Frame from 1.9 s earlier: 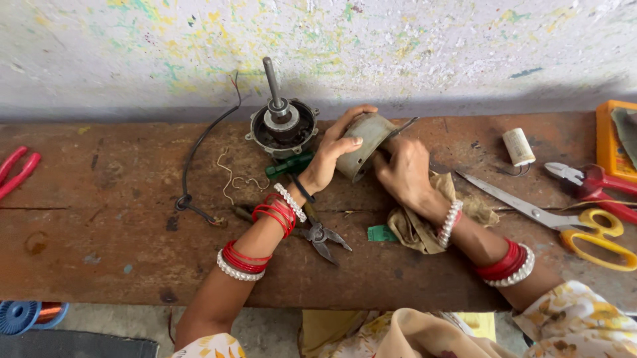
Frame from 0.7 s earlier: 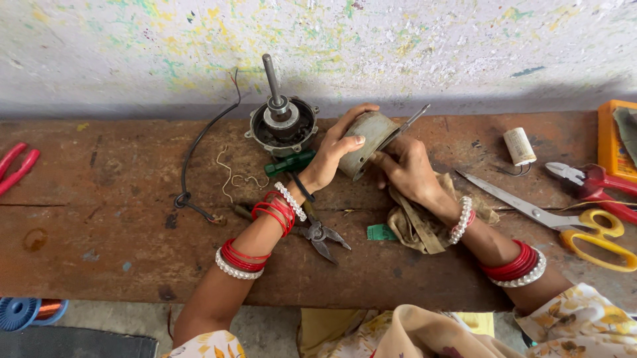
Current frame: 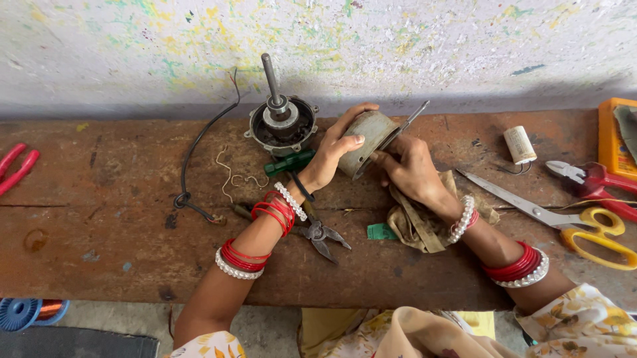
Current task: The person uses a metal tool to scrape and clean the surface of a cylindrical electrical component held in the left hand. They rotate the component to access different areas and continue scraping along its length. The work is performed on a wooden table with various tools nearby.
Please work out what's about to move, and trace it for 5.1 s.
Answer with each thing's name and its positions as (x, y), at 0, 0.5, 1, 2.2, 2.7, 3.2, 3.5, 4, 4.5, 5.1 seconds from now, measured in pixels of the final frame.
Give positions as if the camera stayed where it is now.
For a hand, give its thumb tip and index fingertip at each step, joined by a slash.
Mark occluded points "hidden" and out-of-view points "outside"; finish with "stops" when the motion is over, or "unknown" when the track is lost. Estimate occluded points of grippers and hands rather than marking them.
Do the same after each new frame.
grey cylindrical metal motor cover: (367, 143) (366, 145) (367, 144) (366, 144) (365, 145) (366, 144) (365, 149) (364, 170) (378, 168) (367, 162)
long thin metal file: (402, 126) (398, 134) (396, 135) (394, 138) (401, 130) (411, 125) (429, 116) (427, 118) (438, 114) (459, 107)
left hand: (358, 141)/(375, 110) (362, 134)/(374, 114) (362, 131)/(374, 114) (360, 131)/(373, 114) (361, 131)/(373, 112) (357, 129)/(371, 110) (363, 138)/(371, 116) (360, 138)/(359, 131) (366, 130)/(356, 152) (340, 114)/(345, 133)
right hand: (375, 155)/(377, 150) (372, 158)/(373, 150) (372, 157)/(375, 159) (387, 153)/(396, 163) (397, 149)/(391, 156) (391, 145)/(389, 144) (408, 125)/(405, 133) (404, 127)/(402, 132) (414, 119)/(411, 127) (441, 106)/(432, 123)

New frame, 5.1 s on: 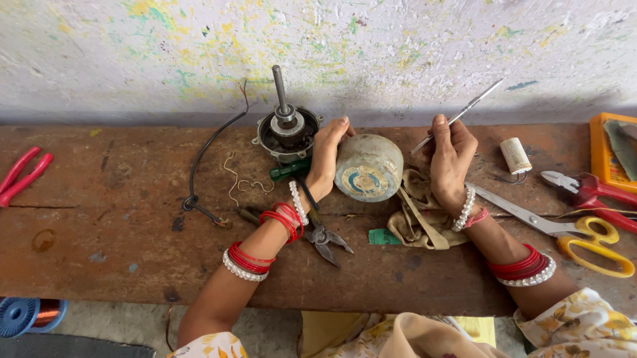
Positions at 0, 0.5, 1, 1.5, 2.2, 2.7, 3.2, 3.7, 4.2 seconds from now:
grey cylindrical metal motor cover: (369, 168) (360, 142) (363, 134) (362, 144) (361, 141) (369, 151) (364, 152) stops
long thin metal file: (457, 116) (463, 126) (434, 161) (425, 172) (449, 145) (435, 140) (441, 131) (427, 150) (419, 176)
left hand: (343, 122)/(348, 139) (343, 129)/(338, 146) (358, 130)/(353, 148) (362, 136)/(353, 138) (365, 144)/(347, 118) (354, 129)/(350, 119) (382, 178)/(375, 128) (360, 175)/(374, 129) (365, 181)/(378, 130)
right hand: (440, 116)/(431, 131) (444, 117)/(431, 123) (407, 146)/(404, 142) (397, 161)/(398, 155) (428, 134)/(418, 127) (413, 131)/(402, 128) (434, 121)/(415, 132) (407, 149)/(400, 156) (387, 174)/(386, 170)

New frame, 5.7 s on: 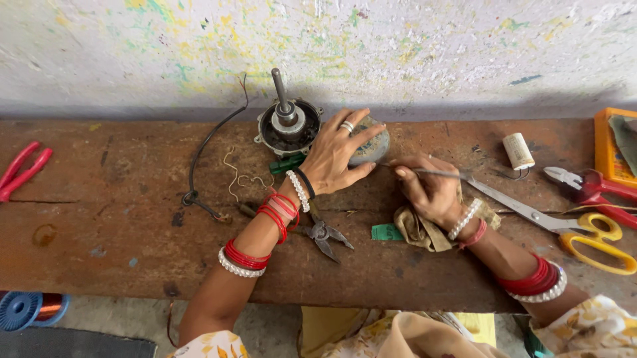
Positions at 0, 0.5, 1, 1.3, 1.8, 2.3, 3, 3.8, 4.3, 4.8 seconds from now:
grey cylindrical metal motor cover: (364, 143) (365, 145) (370, 154) stops
long thin metal file: (424, 170) (419, 181) (446, 152) (420, 177) (425, 169) (423, 169) (431, 159) (430, 148) (433, 161) (425, 153)
left hand: (371, 166)/(380, 127) (366, 152)/(379, 126) (387, 186)/(380, 126) (384, 183)/(380, 126) (379, 181)/(379, 126) (381, 181)/(380, 128) (383, 182)/(381, 129) (384, 182)/(381, 127) (384, 180)/(377, 109) (384, 182)/(376, 109)
right hand: (398, 165)/(394, 162) (391, 178)/(389, 170) (420, 145)/(415, 144) (397, 162)/(398, 154) (397, 158)/(396, 149) (401, 152)/(398, 145) (407, 149)/(405, 143) (407, 147)/(404, 142) (402, 148)/(400, 142) (399, 144)/(396, 136)

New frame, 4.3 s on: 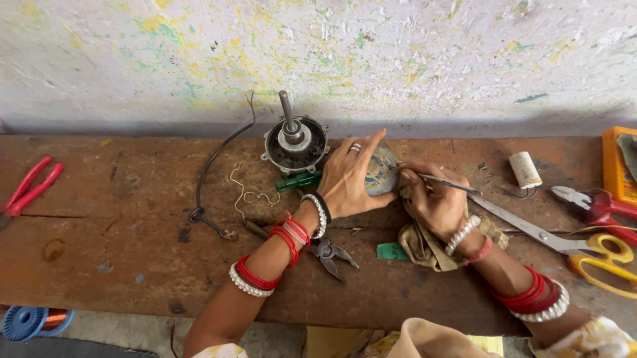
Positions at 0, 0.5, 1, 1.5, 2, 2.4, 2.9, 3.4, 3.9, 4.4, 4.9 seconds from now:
grey cylindrical metal motor cover: (375, 171) (375, 171) (376, 172) (376, 171) (376, 172) (385, 179) (374, 179) (376, 180) (374, 180) (370, 181) (364, 176)
long thin metal file: (437, 179) (429, 171) (435, 182) (432, 178) (431, 181) (443, 151) (447, 146) (449, 144) (448, 143) (449, 144) (450, 165)
left hand: (388, 197)/(381, 128) (388, 199)/(380, 127) (387, 199)/(381, 129) (388, 198)/(385, 138) (387, 200)/(385, 133) (402, 202)/(387, 132) (372, 158)/(373, 144) (393, 186)/(380, 146) (390, 184)/(382, 149) (382, 197)/(382, 153) (386, 208)/(379, 141)
right hand: (406, 166)/(404, 160) (402, 162)/(399, 154) (406, 169)/(404, 161) (403, 169)/(401, 160) (401, 171)/(399, 162) (412, 145)/(410, 142) (424, 145)/(414, 149) (426, 141)/(416, 150) (426, 141)/(416, 151) (425, 140)/(415, 150) (417, 159)/(411, 159)

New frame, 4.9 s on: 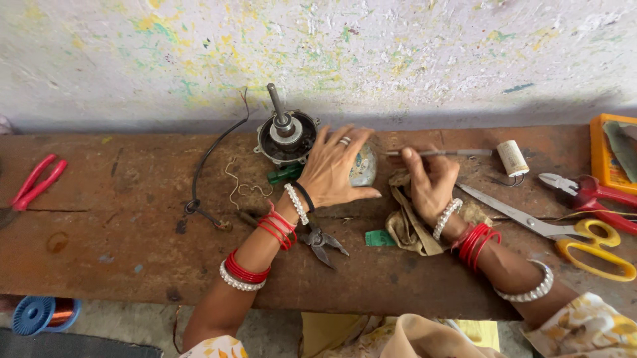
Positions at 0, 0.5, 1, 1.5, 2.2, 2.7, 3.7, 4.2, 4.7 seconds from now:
grey cylindrical metal motor cover: (355, 164) (357, 163) (355, 162) (356, 162) (355, 162) (356, 161) (362, 157) (370, 159) (370, 162)
long thin metal file: (438, 152) (425, 161) (420, 154) (429, 154) (426, 168) (430, 151) (471, 147) (458, 162) (456, 156)
left hand: (377, 195)/(369, 129) (371, 187)/(371, 143) (371, 183)/(371, 144) (372, 185)/(370, 144) (373, 183)/(368, 139) (374, 183)/(367, 138) (370, 169)/(363, 123) (379, 190)/(376, 130) (378, 195)/(380, 138)
right hand: (406, 147)/(401, 148) (394, 154)/(393, 151) (394, 152)/(393, 147) (403, 151)/(400, 149) (400, 157)/(396, 157) (404, 157)/(403, 157) (426, 144)/(425, 143) (410, 156)/(411, 155) (409, 150)/(410, 150)

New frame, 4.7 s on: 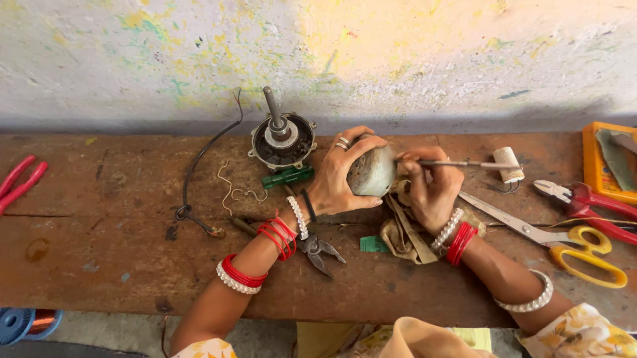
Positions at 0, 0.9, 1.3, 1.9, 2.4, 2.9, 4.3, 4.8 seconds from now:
grey cylindrical metal motor cover: (369, 168) (375, 178) (366, 170) (361, 157) (360, 167) (366, 176) (371, 182) (370, 178)
long thin metal file: (457, 163) (458, 170) (455, 172) (449, 150) (450, 157) (449, 152) (455, 153) (458, 150)
left hand: (378, 201)/(381, 144) (384, 209)/(388, 150) (373, 199)/(378, 137) (355, 165)/(362, 136) (365, 175)/(355, 141) (388, 188)/(381, 154) stops
right hand: (409, 157)/(410, 156) (405, 158)/(408, 156) (404, 166)/(406, 162) (406, 156)/(405, 156) (406, 158)/(405, 157) (409, 155)/(406, 158) (406, 161)/(402, 160) (425, 151)/(416, 155)

